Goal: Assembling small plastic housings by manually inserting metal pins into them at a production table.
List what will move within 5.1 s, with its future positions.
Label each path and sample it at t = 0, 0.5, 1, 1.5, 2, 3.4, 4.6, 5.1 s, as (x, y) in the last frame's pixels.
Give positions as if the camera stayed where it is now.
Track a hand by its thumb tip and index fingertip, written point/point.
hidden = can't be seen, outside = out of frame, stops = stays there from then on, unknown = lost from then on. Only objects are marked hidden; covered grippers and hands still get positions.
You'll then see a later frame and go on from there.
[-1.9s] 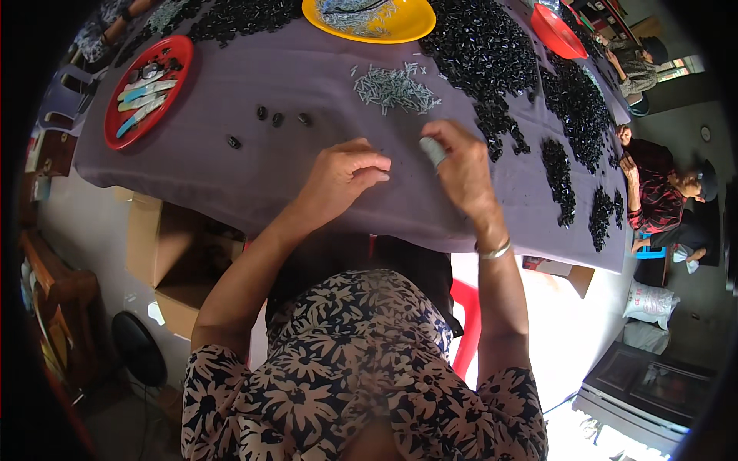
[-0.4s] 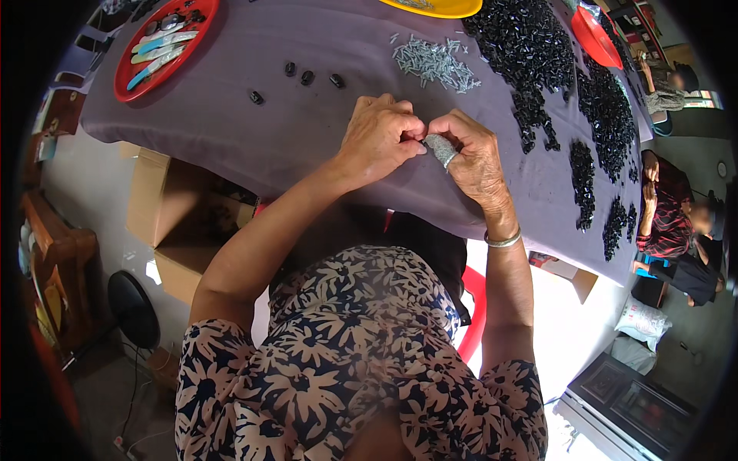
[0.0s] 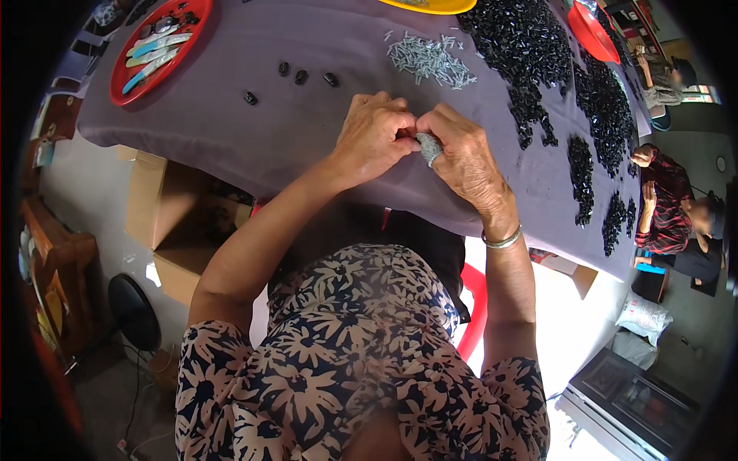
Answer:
black plastic housing half: hidden hidden hidden (516, 154) (463, 135) (417, 132) (419, 140) hidden
left hand: (412, 142)/(407, 136) (404, 144)/(402, 136) (407, 147)/(408, 137) (412, 148)/(412, 139) (413, 148)/(412, 139) (412, 148)/(405, 142) (424, 151)/(425, 125) (414, 150)/(422, 114)
right hand: (427, 137)/(426, 130) (420, 143)/(420, 135) (527, 138)/(531, 131) (517, 137)/(525, 132) (472, 134)/(470, 126) (424, 135)/(427, 123) (419, 148)/(423, 138) (409, 143)/(412, 139)

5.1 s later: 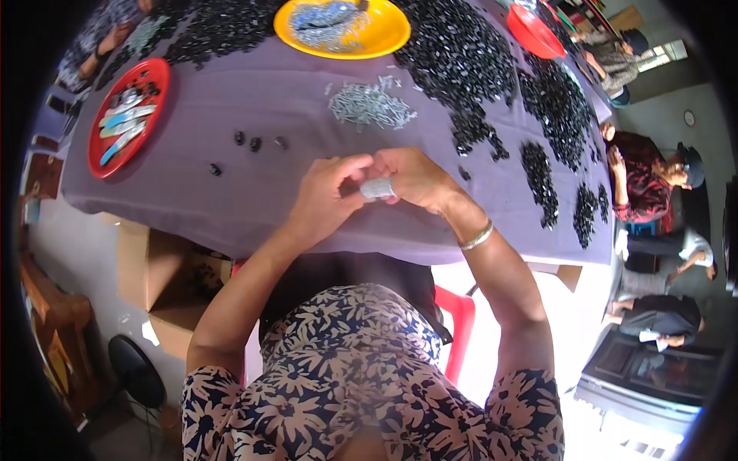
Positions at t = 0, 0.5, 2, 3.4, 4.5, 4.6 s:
black plastic housing: hidden hidden hidden hidden (454, 151) (403, 178)
left hand: (370, 195)/(371, 160) (361, 198)/(369, 173) (294, 151)/(293, 138) (295, 154)/(293, 144) (356, 184)/(357, 175) (372, 200)/(377, 185)
right hand: (363, 189)/(367, 184) (366, 201)/(372, 197) (464, 153)/(467, 141) (495, 171)/(499, 152) (459, 155)/(459, 150) (402, 182)/(406, 174)

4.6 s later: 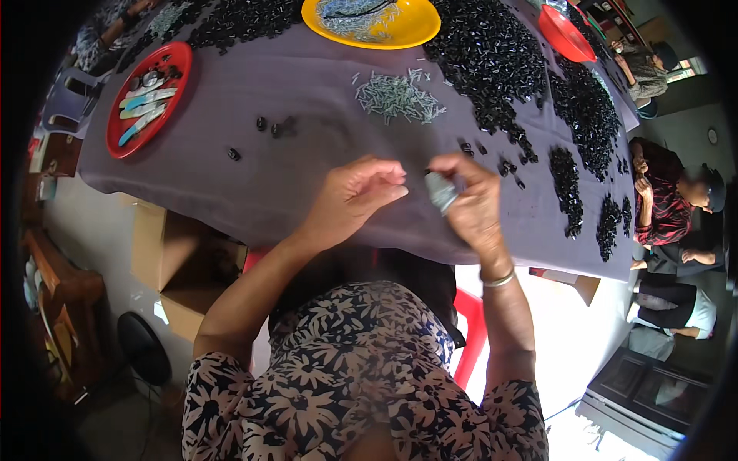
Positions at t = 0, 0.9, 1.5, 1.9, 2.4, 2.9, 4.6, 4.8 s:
black plastic housing: (428, 173) hidden hidden (398, 192) stops
left hand: (395, 193)/(401, 178) (381, 185)/(380, 175) (380, 190)/(380, 183) (395, 198)/(394, 190) stops
right hand: (427, 177)/(432, 169) (462, 149)/(465, 136) (445, 130)/(434, 120) (448, 136)/(449, 134) (447, 134)/(446, 130) (431, 149)/(433, 144) (470, 121)/(469, 113) (448, 125)/(444, 115)

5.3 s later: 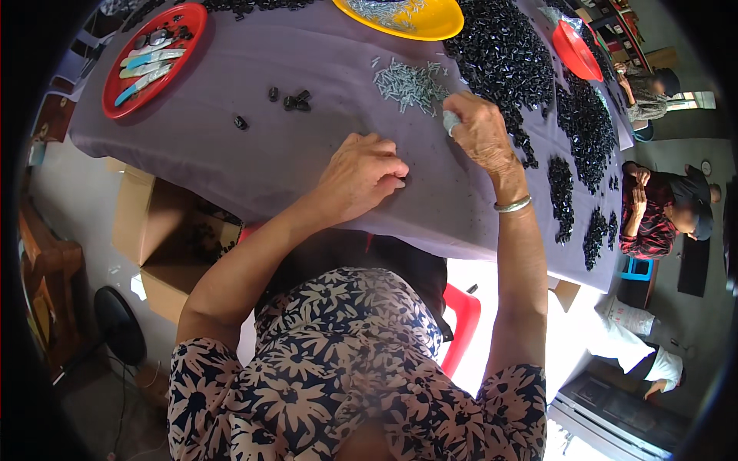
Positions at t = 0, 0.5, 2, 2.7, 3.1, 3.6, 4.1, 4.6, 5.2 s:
small silver metal pin: hidden (450, 119) (408, 173) stops
right hand: (453, 115)/(452, 109) (455, 113)/(452, 112) (419, 176)/(414, 164) (419, 173)/(412, 161) (427, 165)/(419, 152) (486, 178)/(490, 171) (493, 164)/(496, 156) (485, 164)/(487, 159) (469, 177)/(472, 168)

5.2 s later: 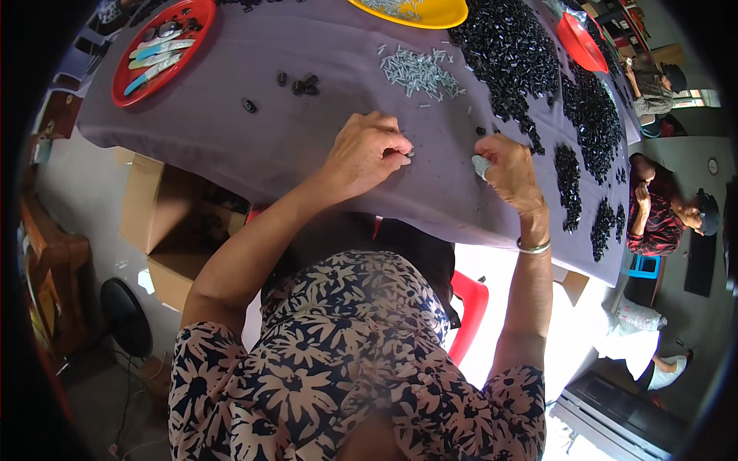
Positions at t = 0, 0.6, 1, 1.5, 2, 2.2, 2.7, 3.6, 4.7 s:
black plastic housing: (408, 154) (407, 144) hidden hidden hidden hidden hidden (318, 94) (318, 94)
black plastic housing half: (476, 154) (415, 140) hidden hidden hidden hidden hidden hidden hidden
left hand: (405, 161)/(405, 155) (405, 152)/(398, 145) (396, 160)/(398, 152) (402, 156)/(402, 144) (409, 157)/(413, 132) (407, 162)/(416, 125) (391, 141)/(395, 124) (379, 125)/(382, 118) (379, 133)/(382, 127)
right hand: (477, 159)/(480, 151) (418, 144)/(424, 134) (409, 159)/(411, 148) (411, 152)/(411, 144) (407, 149)/(407, 147) (405, 155)/(406, 150) (402, 147)/(405, 147) (535, 173)/(540, 163) (483, 124)/(486, 114)

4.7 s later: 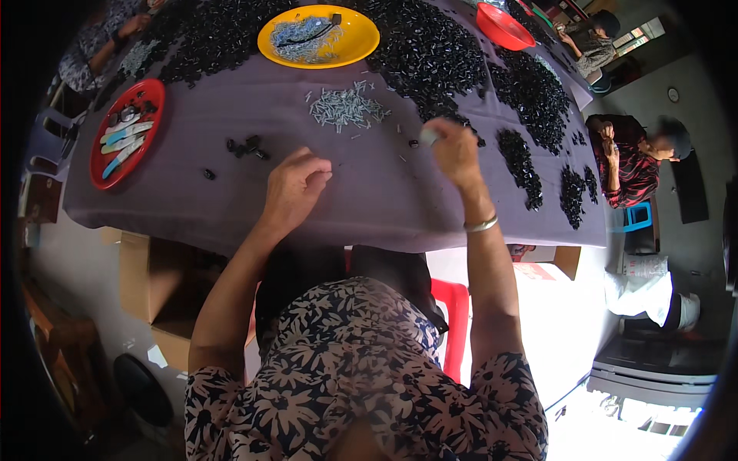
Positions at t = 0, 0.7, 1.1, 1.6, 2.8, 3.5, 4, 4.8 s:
black plastic housing: hidden hidden hidden hidden (400, 158) (348, 181) (348, 181) (339, 177)
left hand: (325, 174)/(325, 169) (325, 174)/(326, 168) (325, 174)/(326, 168) (327, 174)/(328, 170) (342, 185)/(343, 175) (347, 189)/(343, 181) (346, 187)/(340, 183) (346, 187)/(336, 184)
right hand: (420, 139)/(420, 128) (468, 143)/(468, 133) (442, 140)/(439, 132) (444, 138)/(438, 132) (404, 157)/(401, 149) (355, 176)/(353, 170) (354, 177)/(351, 170) (347, 178)/(344, 170)

